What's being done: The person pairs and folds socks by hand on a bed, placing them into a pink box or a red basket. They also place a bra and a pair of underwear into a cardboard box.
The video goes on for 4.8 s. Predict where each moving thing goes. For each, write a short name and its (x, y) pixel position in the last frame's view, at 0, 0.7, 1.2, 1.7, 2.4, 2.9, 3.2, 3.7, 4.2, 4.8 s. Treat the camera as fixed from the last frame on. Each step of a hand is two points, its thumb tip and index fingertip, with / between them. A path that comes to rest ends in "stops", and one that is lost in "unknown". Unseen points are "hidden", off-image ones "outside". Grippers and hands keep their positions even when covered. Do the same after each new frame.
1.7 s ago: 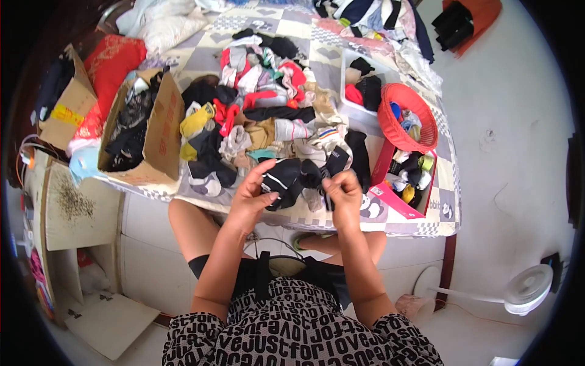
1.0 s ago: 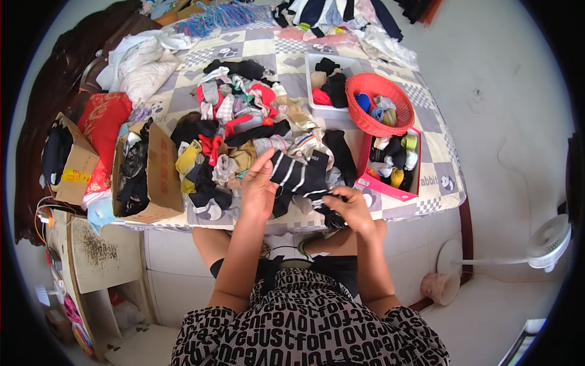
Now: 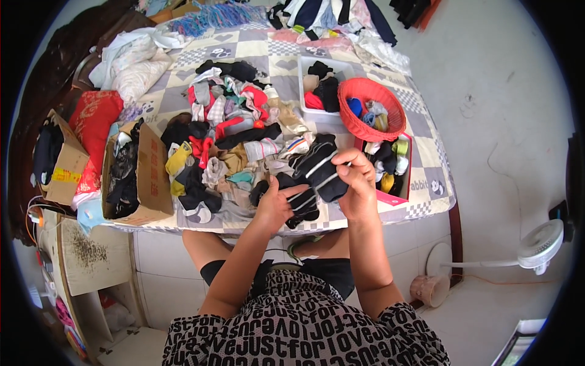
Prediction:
black sock with white stripes: (300, 203) (278, 157) (301, 173) (311, 186) (324, 179) (314, 186) (343, 173) (320, 184) (346, 167) (310, 185)
black sock with white stripes: (320, 170) (328, 191) (311, 178) (311, 191) (324, 179) (314, 186) (346, 174) (326, 193) (346, 169) (312, 185)
left hand: (273, 174)/(307, 188) (279, 161)/(283, 153) (321, 197)/(318, 175) (311, 192)/(311, 191) (300, 205)/(297, 200) (287, 202)/(282, 187) (286, 209)/(284, 199) (271, 202)/(261, 201) (272, 203)/(266, 206) (316, 185)/(306, 174)
right hand: (341, 171)/(336, 162) (359, 195)/(360, 187) (330, 177)/(329, 154) (318, 184)/(310, 177) (361, 147)/(352, 142) (363, 145)/(362, 148) (391, 140)/(387, 140) (375, 145)/(373, 145) (372, 149)/(372, 153) (322, 168)/(321, 170)

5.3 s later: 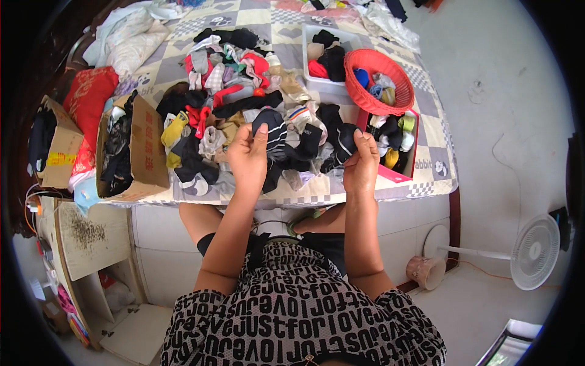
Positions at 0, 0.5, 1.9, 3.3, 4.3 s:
black sock with white stripes: (272, 137) (297, 153) (305, 149) (287, 177) (301, 186)
black sock with white stripes: (342, 146) (300, 153) (305, 149) (287, 177) (301, 186)
left hand: (265, 125)/(264, 137) (295, 138)/(294, 140) (290, 185)/(293, 200) (290, 182)/(297, 180) (294, 187)/(298, 182)
right hand: (359, 132)/(358, 138) (309, 138)/(305, 136) (311, 139)/(311, 139) (301, 201)/(301, 192) (302, 200)/(311, 190)

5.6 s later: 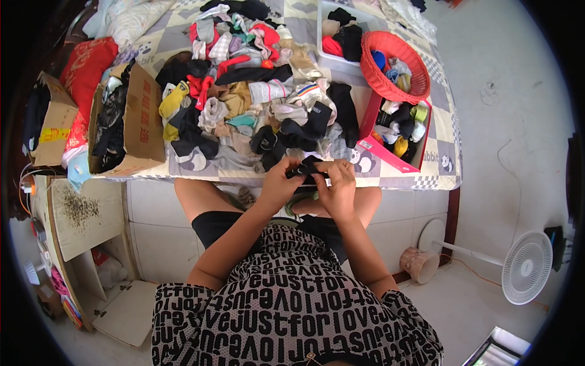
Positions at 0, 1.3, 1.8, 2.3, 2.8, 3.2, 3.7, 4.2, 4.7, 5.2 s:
black sock with white stripes: (306, 170) (305, 181) (317, 171) (312, 163) (318, 162) (303, 168) (365, 116) (387, 51) stops
black sock with white stripes: (306, 170) (305, 181) (317, 171) (312, 163) (318, 162) (303, 168) (365, 116) (387, 51) stops
small bunched black sock: (263, 140) (263, 140) (263, 140) (263, 140) (263, 140) (263, 140) (263, 140) (265, 139) (237, 119) (237, 119)
black sock with white logo: (315, 123) (315, 123) (315, 123) (315, 123) (315, 123) (315, 123) (315, 123) (315, 123) (315, 123) (340, 119)
left hand: (301, 179)/(302, 166) (301, 177)/(303, 168) (313, 181)/(314, 166) (301, 182)/(312, 172) (321, 195)/(325, 184) (303, 178)/(302, 153) (291, 174)/(289, 156) (262, 152)/(257, 142) (254, 147)/(249, 138) (259, 159)/(257, 147)
right hand: (318, 176)/(321, 171) (314, 179)/(314, 174) (316, 170)/(327, 166) (315, 175)/(327, 164) (326, 165)/(333, 160) (324, 170)/(318, 159) (383, 122)/(372, 119) (316, 167)/(308, 166) (319, 159)/(316, 154) (356, 118)/(352, 108)

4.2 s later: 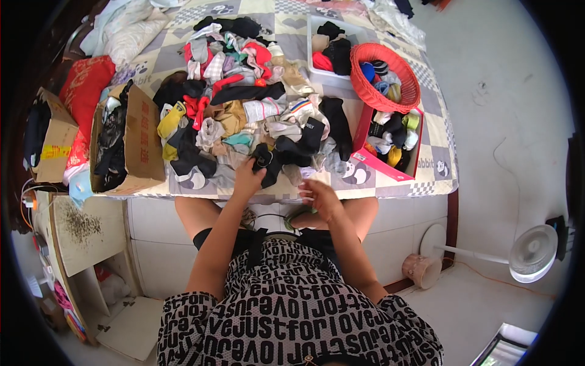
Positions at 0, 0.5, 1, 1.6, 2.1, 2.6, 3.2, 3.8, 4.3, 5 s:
small bunched black sock: (261, 156) (233, 137) stops
black sock with white logo: (309, 137) (309, 137) (332, 134) (337, 156) (337, 156) (337, 156) (337, 156) (337, 156) (332, 144) (289, 175)
dark gray and black sock: (271, 172) (271, 172) (266, 164) (270, 138) stops
short black sock: (295, 159) (295, 159) (295, 159) (296, 157) (314, 137) stops
dark gray ankle sock: (198, 163) (198, 163) (198, 163) (198, 163) (198, 163) (193, 153) (284, 186) (278, 180) (269, 184) hidden
left hand: (259, 169)/(254, 159) (251, 164)/(246, 155) (257, 176)/(254, 164) (267, 171)/(267, 163) (242, 171)/(240, 165) (207, 155)/(208, 150) (280, 189)/(277, 174) (264, 174)/(265, 161) (264, 181)/(266, 161) (275, 165)/(284, 156)
right hand: (312, 181)/(304, 181) (315, 173)/(312, 169) (349, 132)/(344, 122) (300, 171)/(299, 162) (309, 168)/(310, 158) (289, 191)/(287, 187) (285, 185)/(287, 172) (301, 185)/(297, 180) (334, 147)/(335, 141) (309, 189)/(313, 184)

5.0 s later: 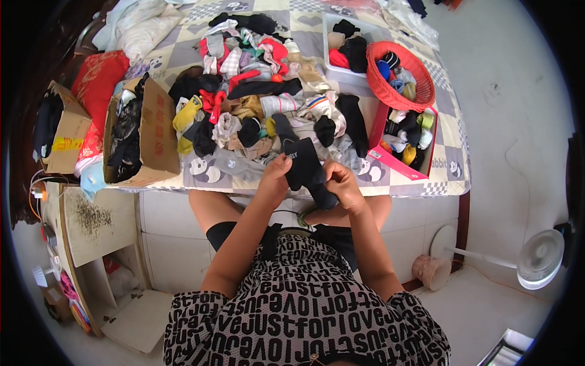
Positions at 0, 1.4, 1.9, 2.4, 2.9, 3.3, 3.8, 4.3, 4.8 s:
long black sock: (265, 88) (265, 88) (274, 91) (282, 82) stops
red and gray socks: (273, 51) (273, 51) (273, 51) (273, 51) (278, 49) (297, 95) (299, 82) stops
bunch of white, gray and green socks: (227, 46) (227, 46) (227, 46) (227, 46) (227, 46) (227, 46) (236, 45) (286, 73) (298, 80)
left hand: (292, 160)/(300, 151) (247, 118)/(245, 107) (260, 85)/(259, 89) (245, 70)/(236, 52) (289, 72)/(292, 65) (294, 95)/(297, 94) (232, 46)/(218, 24) (269, 76)/(272, 70) (261, 45)/(254, 32)
right hand: (325, 184)/(329, 179) (316, 155)/(312, 158) (314, 156)/(310, 161) (313, 157)/(310, 160) (312, 160)/(311, 160) (311, 160)/(309, 158) (312, 164)/(311, 161) (312, 164)/(312, 162) (311, 171)/(313, 171)

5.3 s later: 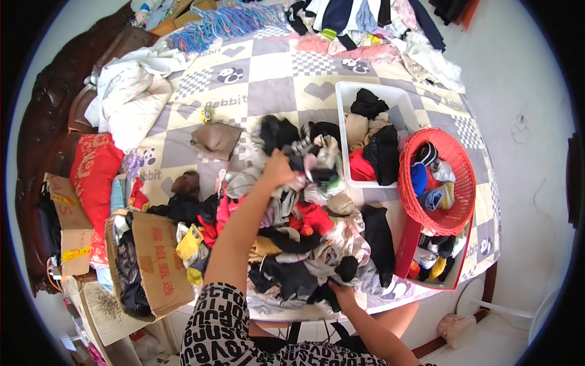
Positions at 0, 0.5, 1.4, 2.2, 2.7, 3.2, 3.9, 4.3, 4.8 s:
black sock with white logo: (324, 296) (328, 291) (372, 288) (367, 293) (364, 288) (367, 301) (367, 301) hidden hidden
pair of long black socks: (277, 135) (275, 221) (232, 254) (254, 283) (280, 273) (286, 286) (333, 312) (338, 323) (338, 338)
left hand: (294, 173)/(287, 163) (264, 262)/(270, 247) (210, 262)/(217, 244) (234, 313)/(243, 292) (277, 301)/(282, 294) (266, 292)/(280, 285) (313, 317)/(324, 323) (300, 321)/(323, 315) (302, 329)/(326, 325)
right hand: (330, 282)/(329, 277) (329, 274)/(328, 268) (378, 280)/(371, 275) (374, 289)/(373, 284) (342, 301)/(352, 295) (309, 322)/(305, 322) (325, 321)/(337, 316) (376, 307)/(359, 301) (360, 340)/(357, 334)

